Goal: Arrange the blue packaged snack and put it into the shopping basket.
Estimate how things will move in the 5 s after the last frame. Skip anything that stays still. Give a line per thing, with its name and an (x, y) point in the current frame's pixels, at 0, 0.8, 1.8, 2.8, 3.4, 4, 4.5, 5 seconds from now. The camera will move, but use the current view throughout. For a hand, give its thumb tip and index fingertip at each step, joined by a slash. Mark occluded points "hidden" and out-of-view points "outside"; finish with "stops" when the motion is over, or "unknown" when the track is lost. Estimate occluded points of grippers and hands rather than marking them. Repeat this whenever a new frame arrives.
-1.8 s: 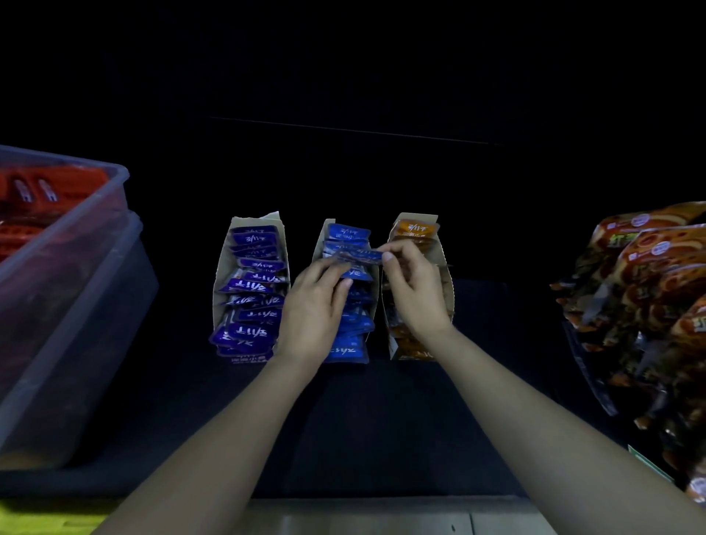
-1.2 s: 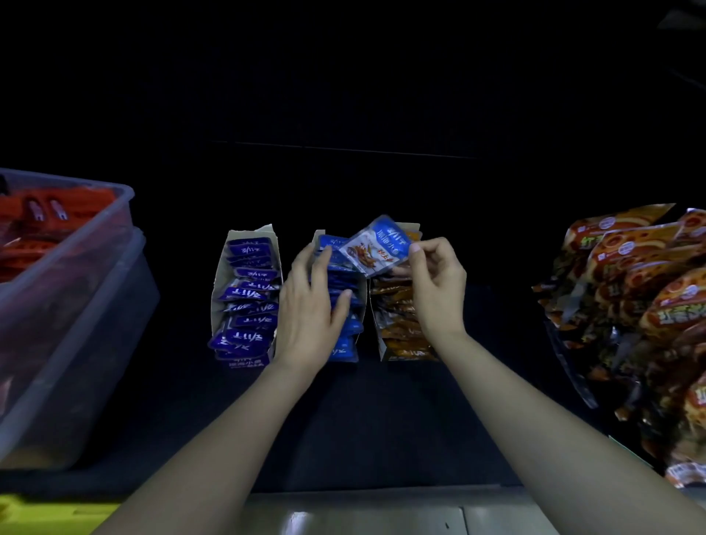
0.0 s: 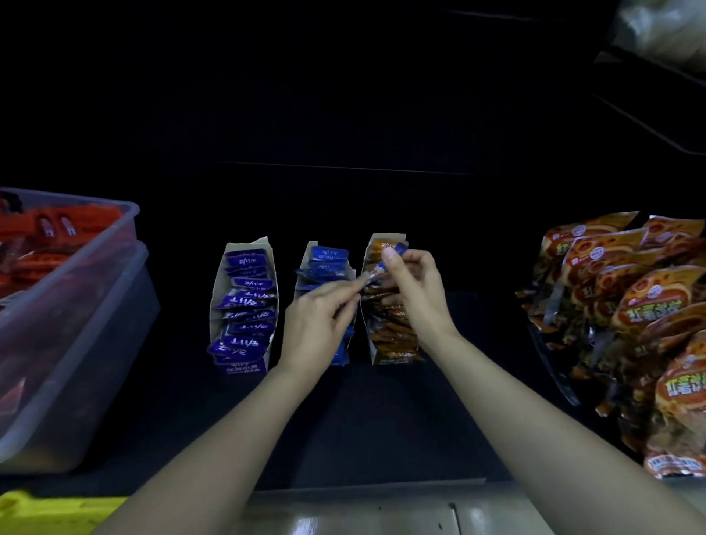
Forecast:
blue snack packet: (381, 267) (338, 254) hidden hidden hidden hidden hidden hidden
blue snack packet: hidden hidden (332, 272) (355, 257) (353, 272) (358, 279) (375, 259) (368, 245)
left hand: (355, 296)/(365, 271) (333, 312)/(325, 269) (328, 306)/(320, 271) (351, 300)/(340, 265) (341, 277)/(343, 265) (337, 285)/(341, 282) (359, 297)/(361, 296) (332, 285)/(321, 252)
right hand: (384, 255)/(391, 258) (362, 252)/(352, 245) (341, 266)/(339, 265) (366, 257)/(371, 264) (374, 266)/(380, 247) (376, 272)/(385, 248) (371, 260)/(377, 257) (389, 243)/(384, 233)

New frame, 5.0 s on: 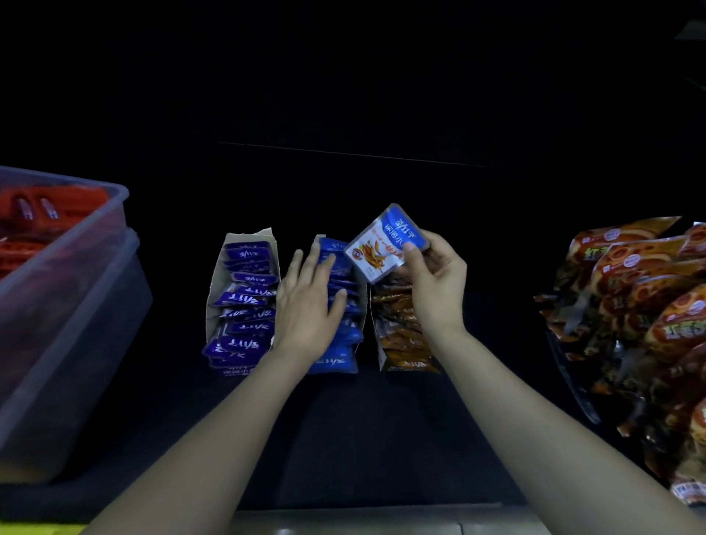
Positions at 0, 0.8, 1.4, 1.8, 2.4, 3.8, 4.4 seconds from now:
blue snack packet: (385, 244) (340, 254) hidden hidden hidden hidden hidden
blue snack packet: hidden hidden hidden (337, 258) (353, 249) (381, 266) (381, 266)
left hand: (341, 286)/(330, 249) (341, 296)/(325, 262) (339, 294)/(328, 255) (339, 296)/(329, 260) (341, 295)/(328, 253) (359, 279)/(366, 272) (362, 291)/(366, 276)
right hand: (409, 243)/(404, 231) (356, 252)/(347, 251) (348, 259)/(344, 248) (355, 258)/(351, 250) (377, 255)/(375, 240) (390, 264)/(398, 239) (389, 255)/(395, 251)

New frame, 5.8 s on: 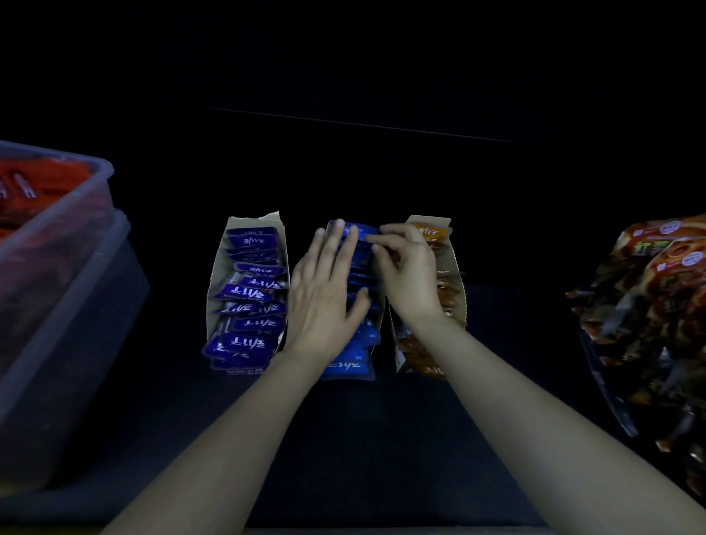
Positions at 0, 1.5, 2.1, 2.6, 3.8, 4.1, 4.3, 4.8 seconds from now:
blue snack packet: hidden (376, 235) (403, 234) (402, 248) (419, 233) (396, 211) (376, 221) (359, 236)
left hand: (360, 287)/(348, 227) (364, 289)/(351, 244) (381, 281)/(376, 233) (374, 263)/(381, 246) (371, 289)/(367, 245) (368, 277)/(353, 228) (366, 283)/(350, 237) (359, 287)/(347, 225)
right hand: (378, 247)/(369, 236) (413, 237)/(406, 238) (459, 227)/(452, 233) (421, 261)/(433, 229) (443, 236)/(433, 223) (426, 216)/(418, 203) (405, 223)/(394, 211) (380, 239)/(373, 226)

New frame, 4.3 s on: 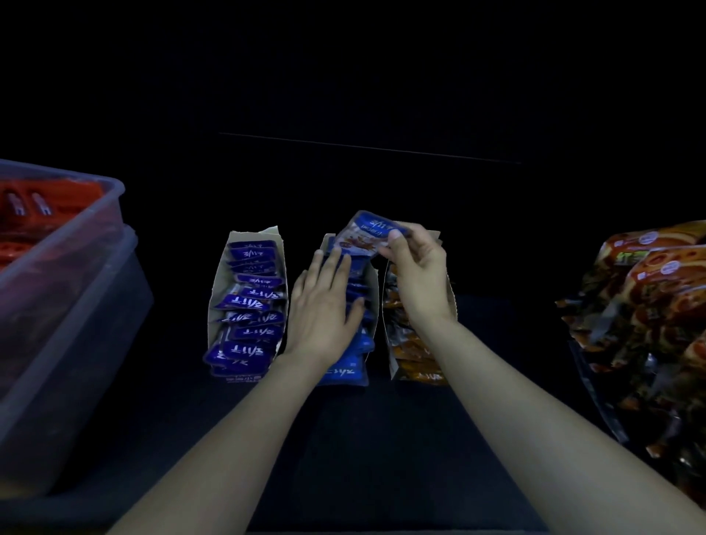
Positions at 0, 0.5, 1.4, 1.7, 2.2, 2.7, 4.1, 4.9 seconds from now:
blue snack packet: (368, 234) (353, 248) hidden hidden hidden hidden hidden hidden
blue snack packet: hidden hidden (361, 240) (373, 240) (399, 255) (380, 269) (388, 210) (353, 240)
left hand: (360, 292)/(344, 249) (354, 296)/(341, 238) (355, 295)/(342, 241) (360, 294)/(346, 241) (387, 304)/(378, 256) (356, 276)/(364, 255) (365, 275)/(351, 224) (353, 292)/(345, 248)
right hand: (395, 236)/(384, 224) (373, 251)/(367, 239) (389, 245)/(385, 237) (404, 248)/(400, 237) (430, 252)/(430, 257) (395, 284)/(403, 247) (414, 216)/(404, 204) (372, 237)/(363, 228)

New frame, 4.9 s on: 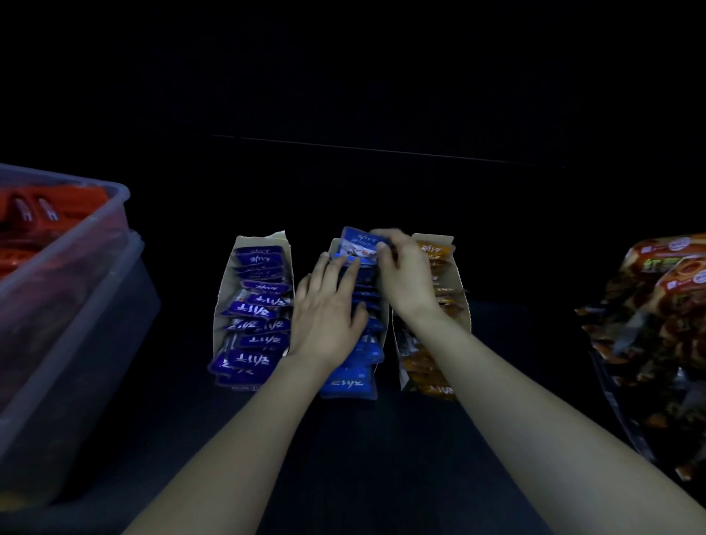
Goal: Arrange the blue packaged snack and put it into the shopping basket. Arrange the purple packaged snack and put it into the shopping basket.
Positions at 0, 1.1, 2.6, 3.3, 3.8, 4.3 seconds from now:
left hand: (362, 299)/(353, 254) (335, 300)/(325, 262) (277, 342)/(287, 312) (232, 404)/(214, 345) (231, 394)/(222, 338) (217, 382)/(210, 349)
right hand: (382, 243)/(372, 232) (348, 273)/(361, 235) (333, 313)/(345, 276) (252, 375)/(258, 351) (262, 346)/(265, 347) (261, 338)/(267, 336)

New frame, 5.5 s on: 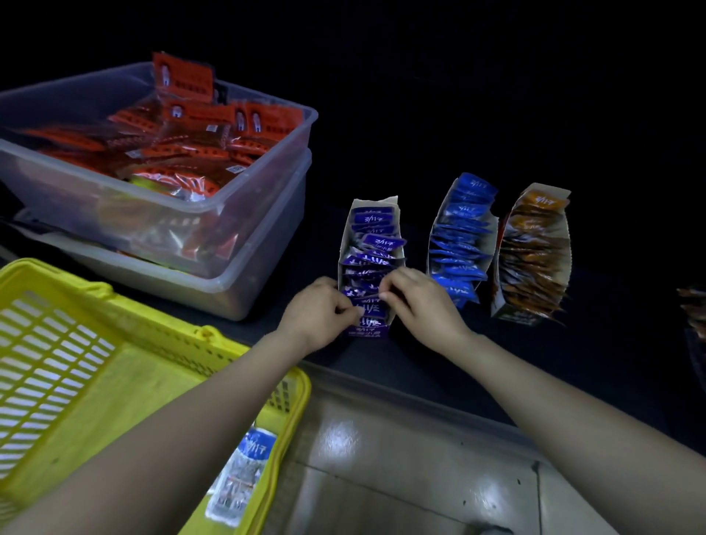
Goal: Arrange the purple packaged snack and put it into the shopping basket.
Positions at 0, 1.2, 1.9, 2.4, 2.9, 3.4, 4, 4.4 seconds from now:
left hand: (361, 311)/(352, 323) (356, 283)/(347, 271) (355, 298)/(343, 284) (357, 282)/(344, 266) (364, 275)/(348, 270) (364, 281)/(347, 269) stops
right hand: (383, 294)/(385, 294) (377, 315)/(376, 301) (365, 318)/(370, 312) (368, 311)/(368, 302) (385, 279)/(384, 280) (366, 310)/(369, 315) (386, 323)/(390, 313) (371, 333)/(361, 307)

